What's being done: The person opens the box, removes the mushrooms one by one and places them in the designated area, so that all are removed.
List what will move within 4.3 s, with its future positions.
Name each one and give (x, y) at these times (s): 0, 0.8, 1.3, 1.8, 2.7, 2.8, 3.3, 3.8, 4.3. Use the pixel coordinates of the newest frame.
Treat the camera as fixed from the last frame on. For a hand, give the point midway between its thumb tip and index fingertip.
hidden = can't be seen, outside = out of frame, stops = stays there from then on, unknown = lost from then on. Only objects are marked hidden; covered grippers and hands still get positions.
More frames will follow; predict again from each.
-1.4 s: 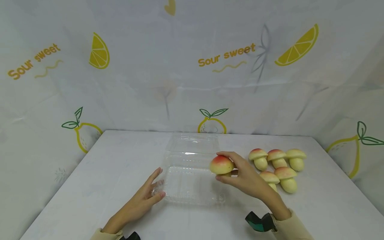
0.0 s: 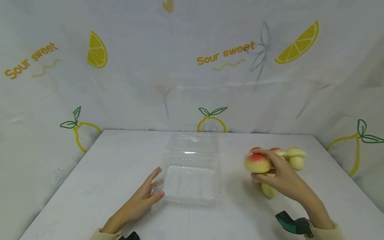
pale yellow toy mushroom with red-tinted cap: (259, 165) (285, 162) (301, 160) (309, 164) (311, 172) (311, 173) (309, 175) stops
right hand: (256, 165) (286, 160) (302, 158) (308, 161) (315, 169) (315, 170) (314, 171) stops

